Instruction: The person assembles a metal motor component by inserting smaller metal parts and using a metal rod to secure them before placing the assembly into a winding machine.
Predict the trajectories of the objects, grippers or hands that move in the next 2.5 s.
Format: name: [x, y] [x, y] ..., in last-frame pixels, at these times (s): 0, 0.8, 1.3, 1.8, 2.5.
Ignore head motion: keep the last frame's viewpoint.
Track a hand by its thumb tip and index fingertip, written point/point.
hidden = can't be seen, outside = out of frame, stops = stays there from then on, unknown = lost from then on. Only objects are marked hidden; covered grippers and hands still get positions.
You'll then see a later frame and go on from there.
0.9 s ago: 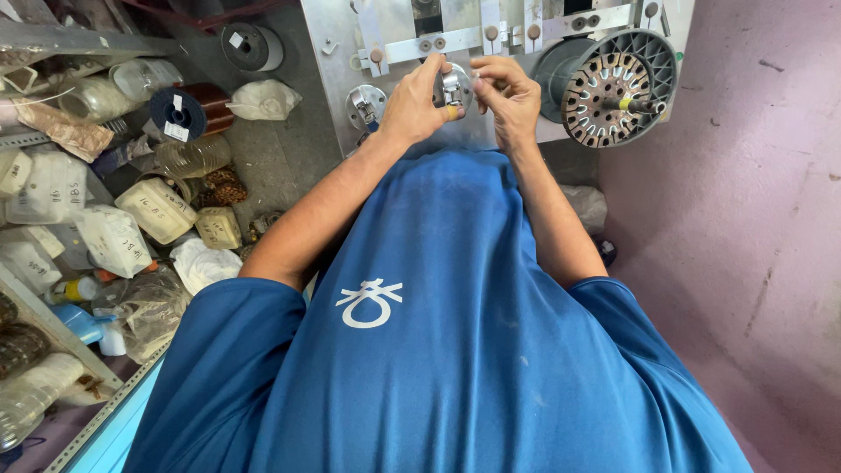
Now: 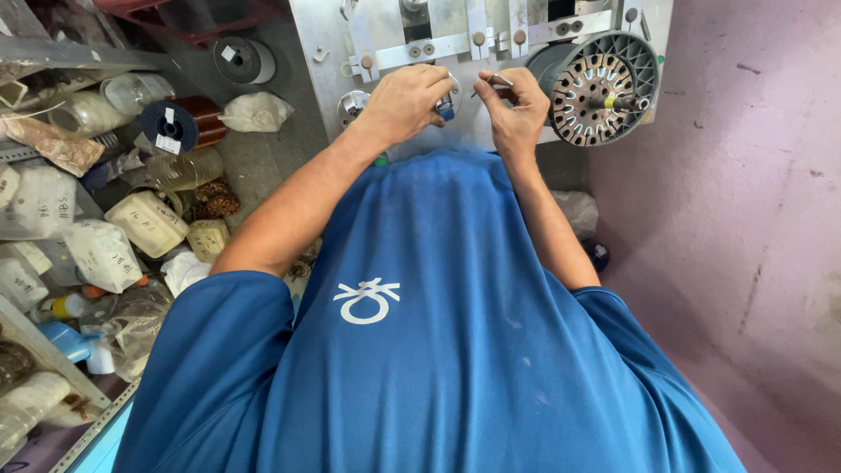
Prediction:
round silver metal motor component: [445, 101] [433, 88] stops
thin metal rod: [498, 80] [465, 80] [463, 62] [469, 68] [474, 71]
left hand: [442, 127]/[450, 86] [448, 105]/[426, 70] [451, 111]/[429, 69] stops
right hand: [480, 81]/[486, 74] [449, 70]/[457, 69] [448, 74]/[453, 56] [457, 71]/[453, 59] [455, 64]/[463, 57]

